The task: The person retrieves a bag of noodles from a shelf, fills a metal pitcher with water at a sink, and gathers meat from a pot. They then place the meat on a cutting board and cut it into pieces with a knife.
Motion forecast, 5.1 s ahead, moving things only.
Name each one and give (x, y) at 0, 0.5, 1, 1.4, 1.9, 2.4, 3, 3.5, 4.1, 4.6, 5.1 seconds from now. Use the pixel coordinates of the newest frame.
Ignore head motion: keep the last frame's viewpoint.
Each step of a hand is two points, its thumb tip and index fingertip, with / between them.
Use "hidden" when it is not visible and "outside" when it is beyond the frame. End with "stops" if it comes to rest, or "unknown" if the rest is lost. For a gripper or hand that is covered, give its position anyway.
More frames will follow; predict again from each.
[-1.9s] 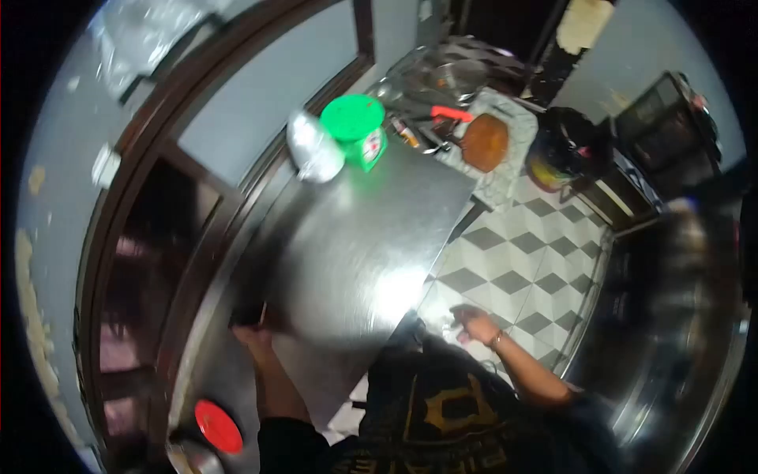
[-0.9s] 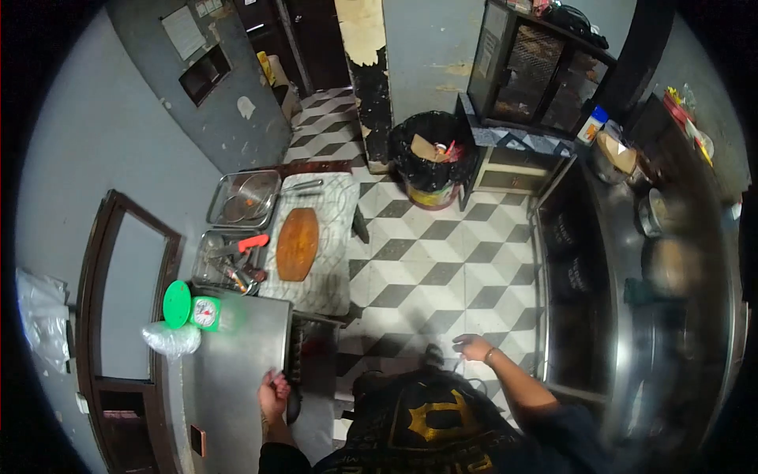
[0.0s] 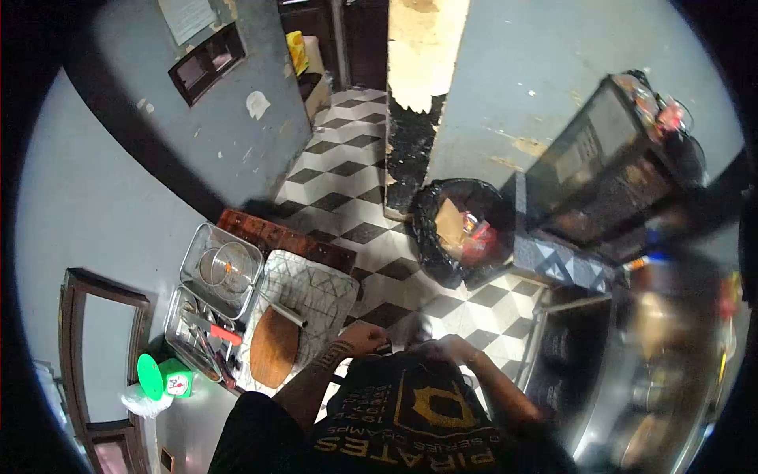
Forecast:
left hand: (385, 342)/(380, 341) (404, 263)/(401, 266) (439, 201)/(434, 207) (368, 167)/(366, 174) (268, 113)/(273, 119) (274, 86)/(276, 91) (272, 83)/(273, 90) (278, 139)/(280, 150) (349, 185)/(353, 191) (398, 242)/(401, 244) (484, 347)/(485, 346)
right hand: (429, 356)/(429, 351) (458, 253)/(455, 253) (483, 208)/(485, 213) (416, 175)/(417, 176) (331, 111)/(334, 118) (316, 61)/(318, 65) (300, 60)/(304, 62) (282, 114)/(282, 112) (263, 186)/(264, 187) (309, 221)/(315, 223) (391, 316)/(393, 311)

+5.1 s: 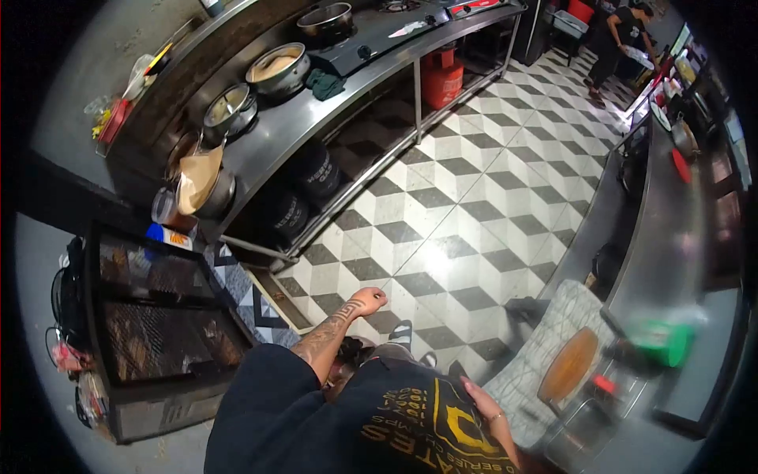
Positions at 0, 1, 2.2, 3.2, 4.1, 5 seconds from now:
metal wok with black handle: (632, 168) (632, 168) (632, 168) hidden (602, 49) outside
left hand: (388, 302)/(384, 299) (450, 182)/(445, 189) (613, 116)/(610, 119) (618, 173)/(616, 174) (583, 46)/(577, 47) outside
right hand: (468, 383)/(459, 380) (566, 152)/(557, 170) (641, 153)/(633, 159) (608, 147)/(603, 151) (624, 91)/(621, 93) outside

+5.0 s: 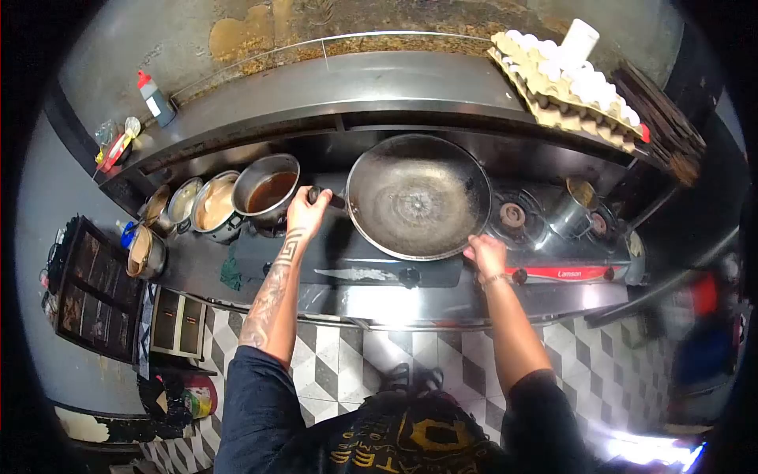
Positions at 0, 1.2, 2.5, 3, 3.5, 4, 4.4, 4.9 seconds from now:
metal wok with black handle: (418, 197) hidden (386, 191) stops
small white bowl of chopped onions: hidden hidden (116, 149) (116, 149) (116, 149) (115, 147) (93, 160) (179, 275)

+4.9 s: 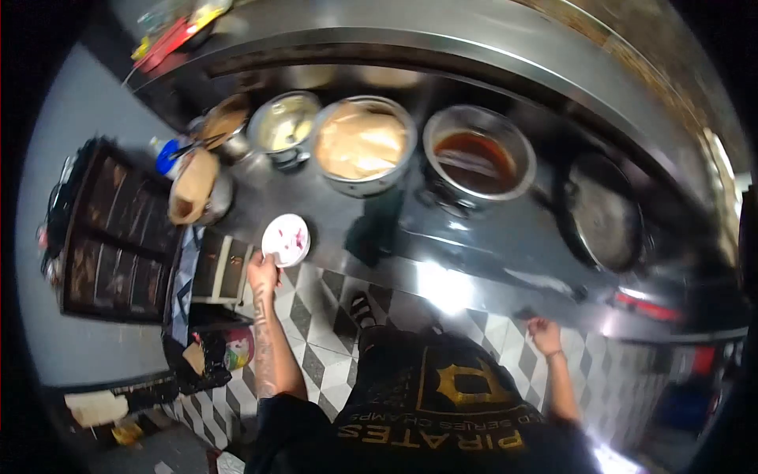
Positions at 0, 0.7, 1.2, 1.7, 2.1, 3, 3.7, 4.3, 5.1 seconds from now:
small white bowl of chopped onions: (285, 241) (323, 236) stops
pink plastic basket of seasoning packets: (154, 53) (154, 53) (154, 53) (154, 53) (154, 53) (153, 49) (118, 134) (231, 240) (281, 221)
left hand: (272, 254)/(274, 255) (303, 284)/(303, 286) (356, 364)/(360, 366) (311, 343)/(318, 342) (130, 158)/(138, 156) (139, 54)/(144, 54) (98, 153)/(105, 152) (221, 261)/(229, 259) (270, 244)/(277, 250)
right hand: (530, 326)/(528, 326) (582, 299)/(585, 301) (575, 301)/(577, 302) (548, 344)/(549, 342) (442, 335)/(440, 334) (397, 335)/(401, 335) (451, 357)/(454, 359) (467, 349)/(461, 348) (440, 410)/(441, 414)

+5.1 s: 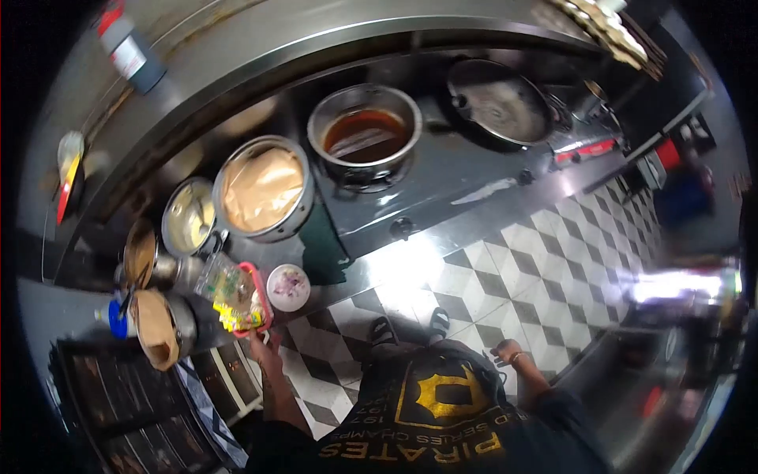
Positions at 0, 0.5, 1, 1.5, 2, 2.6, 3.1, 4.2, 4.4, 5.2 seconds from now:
large clear bag of yellow noodles: hidden hidden (727, 305) (727, 305) (727, 305) (727, 304) (723, 308) (730, 276) (727, 284) (685, 381)
left hand: (251, 327)/(260, 328) (391, 304)/(387, 309) (559, 248)/(554, 252) (659, 238)/(655, 236) (709, 265)/(706, 264) (731, 290)/(728, 291) (729, 290)/(727, 296) (732, 272)/(732, 278) (737, 282)/(736, 287) (705, 383)/(702, 390)
right hand: (490, 351)/(493, 353) (536, 358)/(535, 363) (593, 352)/(590, 356) (625, 342)/(624, 340) (692, 303)/(690, 303) (735, 312)/(733, 316) (731, 322)/(730, 327) (730, 275)/(729, 275) (728, 275)/(727, 275) (683, 374)/(682, 374)

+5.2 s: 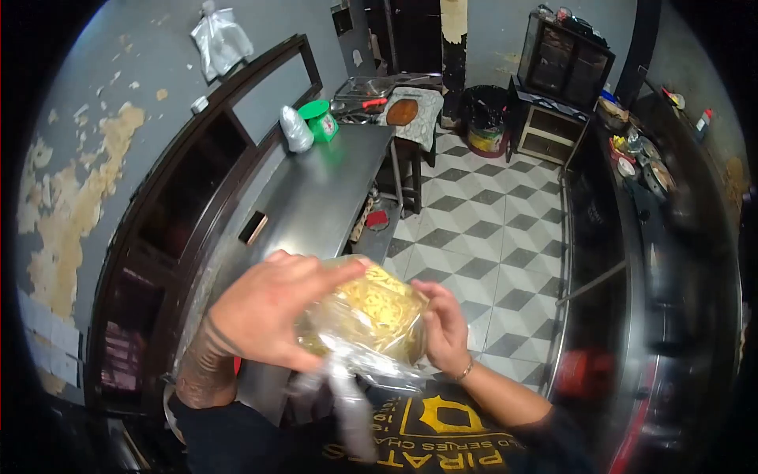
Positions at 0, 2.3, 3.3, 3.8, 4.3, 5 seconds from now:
left hand: (328, 302)/(336, 272) (385, 51)/(384, 35) (671, 102)/(687, 123) (723, 189)/(719, 199) (706, 236)/(704, 238) (645, 191)/(643, 190)
right hand: (426, 313)/(426, 311) (502, 116)/(507, 119) (634, 240)/(627, 240) (640, 293)/(633, 290) (654, 344)/(649, 346) (654, 336)/(658, 347)

